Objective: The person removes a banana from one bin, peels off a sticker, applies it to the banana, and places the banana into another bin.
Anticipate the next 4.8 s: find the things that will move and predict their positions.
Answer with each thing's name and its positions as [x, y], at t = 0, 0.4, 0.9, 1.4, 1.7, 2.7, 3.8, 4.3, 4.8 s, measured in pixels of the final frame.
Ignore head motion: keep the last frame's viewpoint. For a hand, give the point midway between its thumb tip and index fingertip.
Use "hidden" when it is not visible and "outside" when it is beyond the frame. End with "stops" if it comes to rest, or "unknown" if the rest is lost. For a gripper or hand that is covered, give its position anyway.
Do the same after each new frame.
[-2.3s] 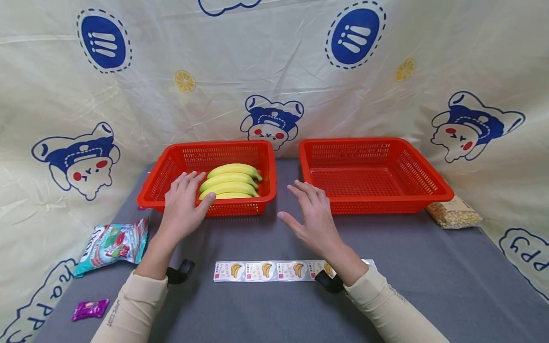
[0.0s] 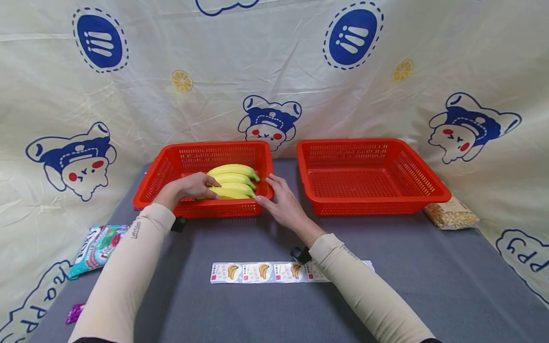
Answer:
yellow banana: [228, 192] [225, 186] [214, 187] [238, 231] [259, 235] [280, 233] stops
left hand: [231, 192] [223, 182] [205, 189] [230, 231] [251, 233] [276, 226] [333, 268] stops
right hand: [271, 189] [272, 189] [272, 189] [272, 189] [272, 188] [273, 187] [354, 253] [362, 264] [362, 268]

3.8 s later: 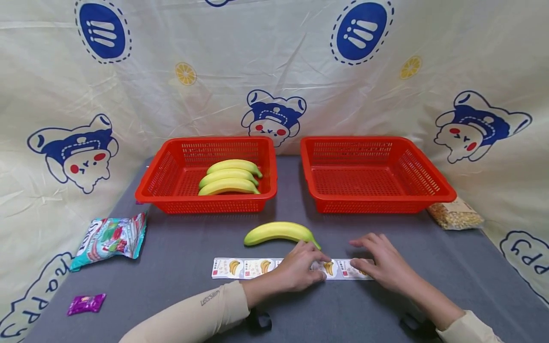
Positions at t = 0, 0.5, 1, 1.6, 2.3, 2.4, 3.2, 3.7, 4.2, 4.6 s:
white sticker with banana picture: [357, 269] [357, 269] [357, 269] [356, 270] [358, 268] [365, 267] [330, 253] [305, 254] [291, 248] [284, 234]
left hand: [336, 266] [338, 270] [337, 269] [337, 270] [338, 269] [337, 269] [334, 255] [313, 253] [293, 243] [287, 231]
right hand: [357, 252] [364, 263] [365, 267] [365, 265] [371, 265] [373, 265] [345, 253] [321, 255] [308, 246] [301, 234]

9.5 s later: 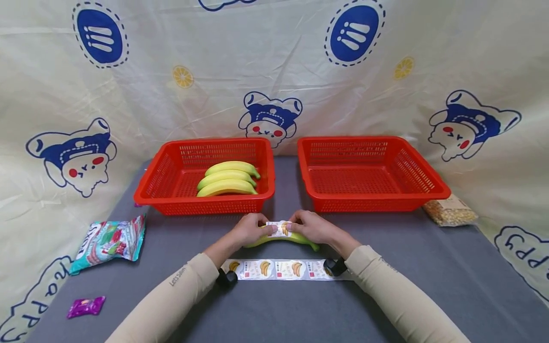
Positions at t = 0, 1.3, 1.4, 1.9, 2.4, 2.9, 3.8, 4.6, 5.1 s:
right hand: [298, 227] [296, 225] [293, 223] [285, 230] [297, 231] [288, 230] [288, 230] [286, 231] [298, 231]

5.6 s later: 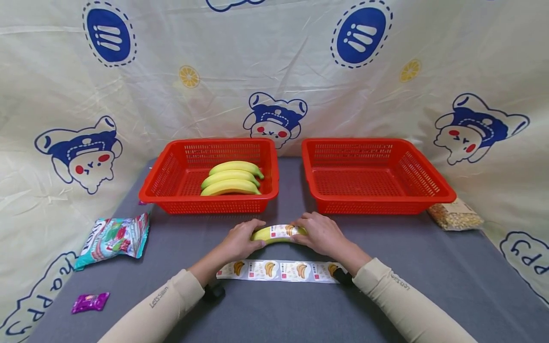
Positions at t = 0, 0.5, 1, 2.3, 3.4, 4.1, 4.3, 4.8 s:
yellow banana: [282, 233] [282, 234] [285, 235] [329, 193] [356, 189] [350, 192] stops
white sticker with banana picture: [284, 231] [284, 231] [284, 232] [323, 191] [359, 187] [355, 191] [350, 193] [351, 193]
left hand: [276, 231] [274, 235] [273, 235] [309, 199] [349, 190] [346, 189] [346, 189] [351, 183]
right hand: [300, 232] [301, 232] [343, 220] [383, 198] stops

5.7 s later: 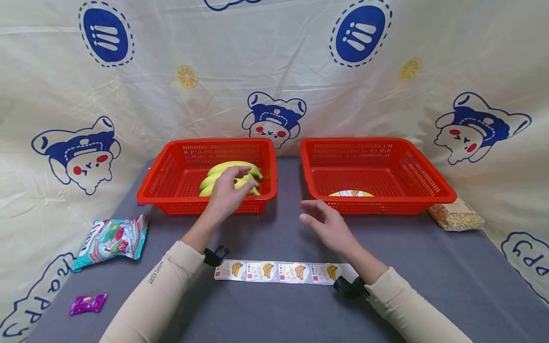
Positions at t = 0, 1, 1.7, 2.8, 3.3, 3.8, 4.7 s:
yellow banana: [230, 187] [230, 187] [231, 187] [230, 172] [222, 167] [245, 222] [282, 232]
left hand: [263, 176] [223, 179] [228, 188] [225, 169] [209, 174] [233, 226] [275, 232]
right hand: [309, 209] [276, 185] stops

